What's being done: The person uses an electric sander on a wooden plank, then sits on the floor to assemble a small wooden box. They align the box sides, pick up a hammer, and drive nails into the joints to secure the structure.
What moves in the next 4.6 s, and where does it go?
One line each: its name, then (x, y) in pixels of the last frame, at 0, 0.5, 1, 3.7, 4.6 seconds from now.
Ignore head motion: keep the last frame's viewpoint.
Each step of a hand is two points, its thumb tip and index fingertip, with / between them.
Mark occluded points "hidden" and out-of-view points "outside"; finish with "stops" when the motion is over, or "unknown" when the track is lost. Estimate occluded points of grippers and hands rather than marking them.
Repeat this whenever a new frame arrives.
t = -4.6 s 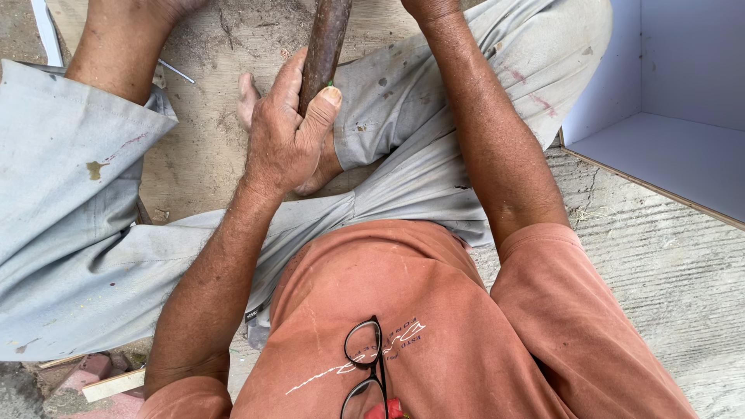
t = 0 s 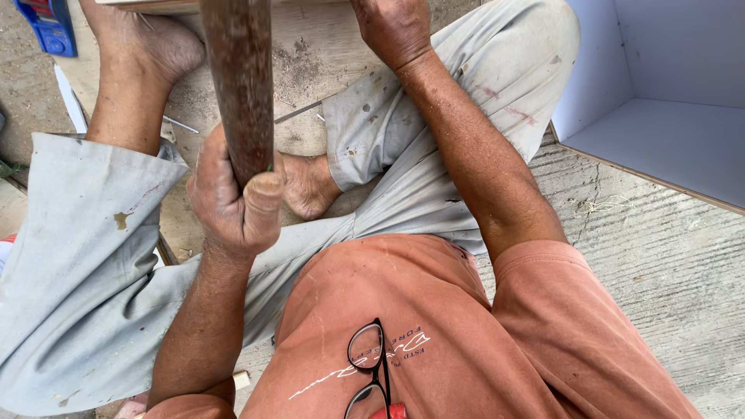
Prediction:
hammer with wooden handle: (239, 58) (277, 67) (297, 46) (283, 105) (270, 118)
left hand: (270, 180)/(247, 126) (287, 152)/(283, 128) (282, 139)/(271, 118) (284, 150)/(253, 122) (275, 166)/(269, 157)

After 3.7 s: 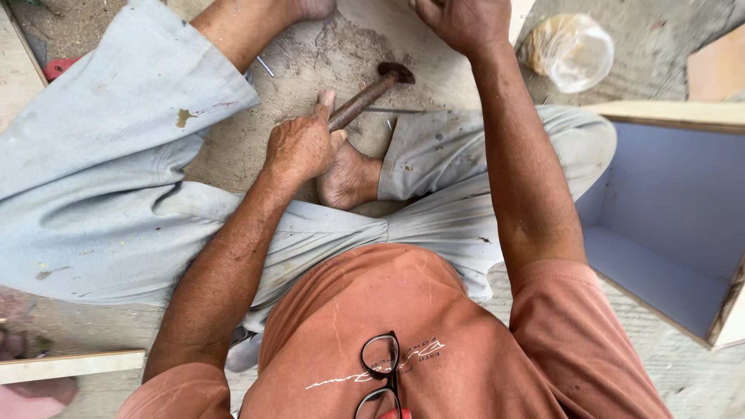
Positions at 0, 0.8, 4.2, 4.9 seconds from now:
hammer with wooden handle: (361, 102) (349, 107) (296, 68) (361, 80)
left hand: (342, 139)/(323, 101) (332, 148)/(321, 138) (313, 113)/(316, 107) (359, 122)/(391, 133)
right hand: (422, 4)/outside outside outside outside

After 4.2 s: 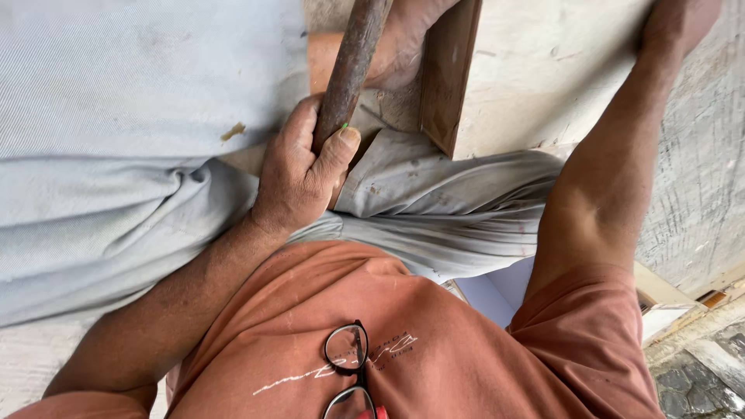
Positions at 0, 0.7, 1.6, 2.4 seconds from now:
hammer with wooden handle: (353, 61) (400, 99) (417, 75) (418, 54)
small pale plywood box: (536, 68) (557, 66) (553, 52) (530, 71)
left hand: (356, 131)/(347, 109) (382, 146)/(402, 167) (402, 140)/(408, 169) (398, 143)/(384, 144)
right hand: outside outside outside/(675, 2) outside/(674, 1)

